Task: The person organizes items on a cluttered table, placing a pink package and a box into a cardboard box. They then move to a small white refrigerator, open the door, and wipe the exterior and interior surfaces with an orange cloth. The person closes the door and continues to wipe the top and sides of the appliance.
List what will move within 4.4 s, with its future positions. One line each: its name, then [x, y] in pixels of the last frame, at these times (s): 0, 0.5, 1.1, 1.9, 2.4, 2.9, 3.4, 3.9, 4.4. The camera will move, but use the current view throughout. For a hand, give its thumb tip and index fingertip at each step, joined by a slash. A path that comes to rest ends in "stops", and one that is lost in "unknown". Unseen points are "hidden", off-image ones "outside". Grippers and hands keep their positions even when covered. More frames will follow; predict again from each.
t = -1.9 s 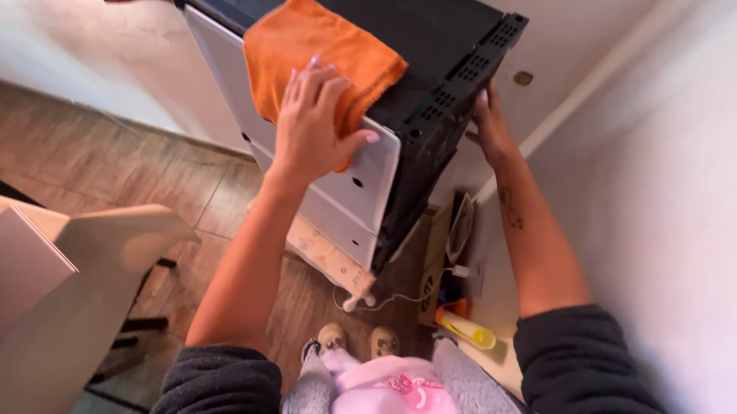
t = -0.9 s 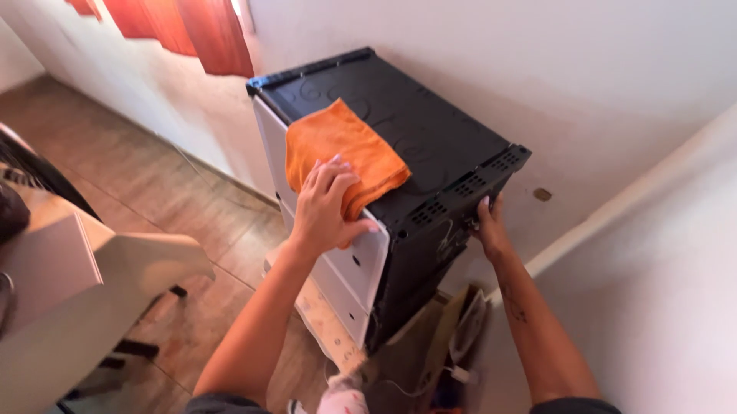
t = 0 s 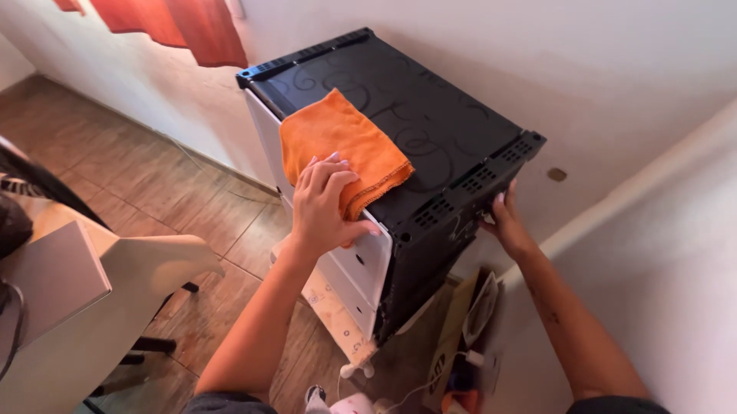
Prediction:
black cabinet with white doors: [380, 184] [362, 175] [343, 189] [344, 185] [357, 175] [371, 171] [386, 179] [382, 175] [383, 188]
cream wheeled stand: [332, 313] [310, 304] [278, 324] [285, 325] [293, 322] [321, 311] [335, 304] [331, 314] [328, 328]
left hand: [385, 237]/[355, 180] [388, 230]/[362, 175] [389, 228]/[361, 177] [393, 223]/[366, 172] [390, 227]/[369, 169] [392, 231]/[370, 169] [396, 233]/[366, 172] [397, 232]/[366, 174] [418, 263]/[395, 179]
right hand: [499, 186]/[517, 177] [518, 164]/[522, 155] [456, 193]/[508, 172] [439, 191]/[484, 169] [452, 182]/[482, 159] [495, 143]/[494, 132] [494, 147]/[495, 129] [493, 148]/[507, 127] [458, 214]/[463, 152]

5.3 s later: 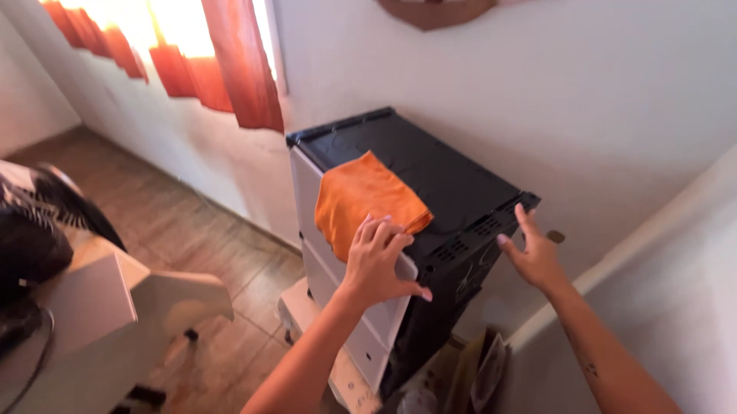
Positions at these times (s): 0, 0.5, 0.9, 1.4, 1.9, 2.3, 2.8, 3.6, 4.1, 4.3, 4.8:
black cabinet with white doors: [397, 236] [399, 238] [399, 231] [415, 225] [436, 193] [440, 208] [437, 201] [396, 192] [398, 194] [396, 189] [392, 175]
orange cloth: [366, 201] [369, 202] [373, 197] [378, 195] [394, 182] [394, 193] [388, 192] [344, 170] [349, 170] [347, 165] [342, 161]
cream wheeled stand: [336, 362] [338, 362] [331, 327] [345, 312] [389, 283] [408, 302] [414, 306] [400, 300] [400, 300] [398, 294] [408, 276]
left hand: [433, 301]/[411, 243] [432, 300]/[410, 242] [436, 300]/[411, 243] [438, 299]/[415, 237] [448, 256]/[418, 229] [482, 266]/[440, 207] [463, 264]/[439, 212] [407, 233]/[384, 188] [414, 226]/[386, 185] [416, 227]/[386, 184] [415, 226]/[376, 182]
right hand: [497, 238]/[516, 202] [509, 259]/[499, 228] [507, 272]/[509, 234] [531, 185]/[516, 172] [509, 214]/[491, 186] [492, 257]/[455, 199] [485, 248]/[457, 207] [444, 199]/[426, 167] [439, 199]/[419, 163] [440, 198]/[417, 160] [434, 204]/[414, 162]

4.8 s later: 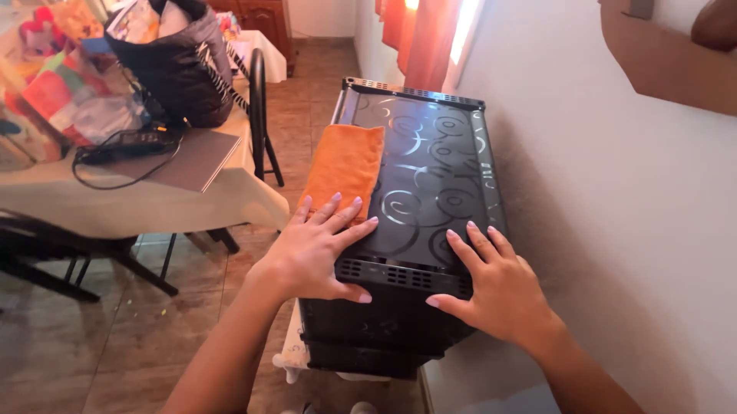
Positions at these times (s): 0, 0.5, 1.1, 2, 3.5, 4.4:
black cabinet with white doors: [403, 230] [405, 236] [397, 241] [395, 243] [378, 166] [393, 173]
orange cloth: [344, 173] [346, 178] [341, 179] [342, 178] [322, 111] [335, 117]
cream wheeled stand: [302, 347] [307, 362] [288, 363] [290, 362] [313, 315] [336, 320]
left hand: [367, 305]/[375, 223] [366, 310]/[373, 227] [367, 304]/[374, 226] [355, 300]/[371, 224] [394, 182]/[370, 136] [393, 182]/[365, 134]
right hand: [433, 304]/[453, 236] [433, 305]/[450, 241] [435, 306]/[447, 237] [442, 311]/[456, 254] [481, 247]/[471, 214] [424, 170]/[433, 141]

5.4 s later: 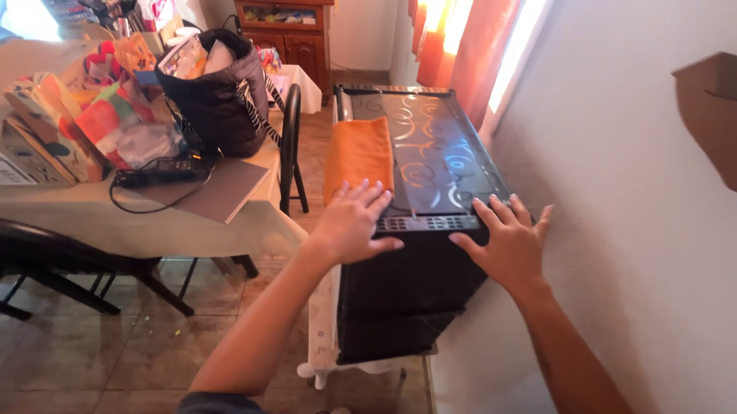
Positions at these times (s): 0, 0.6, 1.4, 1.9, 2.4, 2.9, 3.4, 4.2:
black cabinet with white doors: [412, 219] [402, 210] [381, 158] [376, 117] [376, 100] [381, 112] [378, 113] [370, 87]
orange cloth: [360, 159] [353, 155] [337, 110] [338, 72] [337, 56] [337, 63] [336, 69] [330, 49]
cream wheeled stand: [330, 345] [308, 306] [299, 223] [311, 179] [307, 155] [309, 177] [306, 183] [301, 135]
left hand: [401, 249]/[391, 191] [383, 246]/[395, 188] [354, 183]/[365, 140] [349, 131]/[356, 99] [347, 117]/[349, 79] [343, 96]/[339, 82] [334, 105]/[338, 84] [327, 84]/[335, 71]
right hand: [455, 238]/[473, 201] [448, 257]/[445, 189] [424, 199]/[420, 145] [404, 145]/[405, 105] [415, 131]/[417, 91] [437, 100]/[443, 92] [423, 105]/[434, 85] [408, 89]/[420, 69]

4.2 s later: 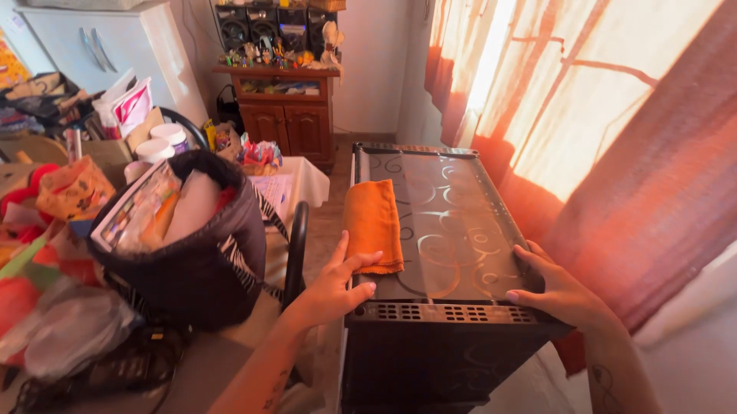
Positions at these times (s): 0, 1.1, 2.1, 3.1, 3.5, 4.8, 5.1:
black cabinet with white doors: [440, 285] [419, 246] [440, 269] [442, 268] [436, 272] [414, 259] [411, 248]
orange cloth: [373, 225] [359, 192] [387, 200] [391, 200] [392, 202] [365, 187] [363, 180]
cream wheeled stand: [328, 385] hidden outside outside outside [349, 413] [345, 397]
left hand: [371, 289]/[380, 257] [352, 246]/[360, 220] [387, 245]/[367, 221] [396, 246]/[371, 219] [402, 247]/[373, 220] [390, 283]/[376, 217] [396, 269]/[378, 209]
right hand: [507, 295]/[513, 245] [466, 247]/[480, 206] [477, 289]/[477, 240] [484, 295]/[481, 245] [485, 298]/[484, 243] [469, 300]/[473, 230] [470, 278]/[477, 219]

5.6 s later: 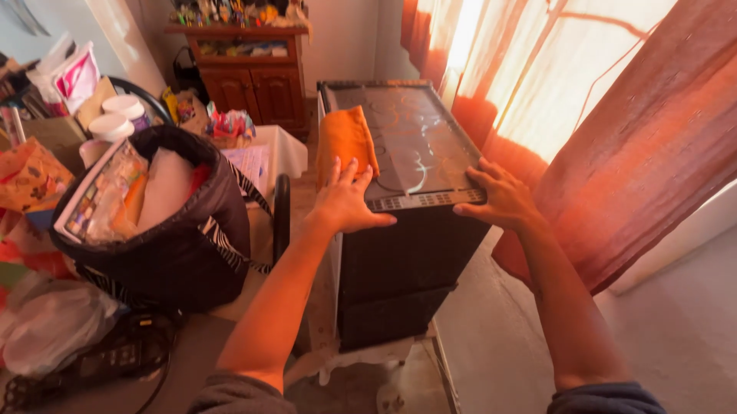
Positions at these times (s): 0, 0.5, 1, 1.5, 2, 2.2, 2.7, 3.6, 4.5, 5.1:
black cabinet with white doors: [401, 209] [410, 205] [414, 205] [405, 202] [396, 206] [396, 208] [399, 195] [378, 138] [370, 109] [373, 121]
orange cloth: [348, 145] [357, 141] [362, 143] [352, 142] [343, 148] [342, 147] [344, 140] [334, 91] [330, 65] [331, 68]
cream wheeled stand: [351, 352] [366, 347] [387, 348] [363, 348] [343, 355] [340, 354] [333, 302] [324, 226] [329, 193] [340, 225]
left hand: [395, 224]/[369, 169] [407, 213]/[372, 167] [406, 217]/[370, 170] [405, 215]/[370, 169] [402, 217]/[367, 172] [398, 219]/[367, 171] [390, 221]/[368, 170] [365, 161]/[351, 117] [352, 129]/[344, 91] [369, 119]/[343, 95]
right hand: [455, 213]/[468, 169] [458, 208]/[474, 169] [462, 209]/[471, 169] [458, 207]/[470, 168] [457, 209]/[469, 170] [458, 211]/[464, 166] [452, 218]/[456, 165] [422, 159]/[426, 119] [407, 132]/[415, 91] [405, 131]/[415, 100]

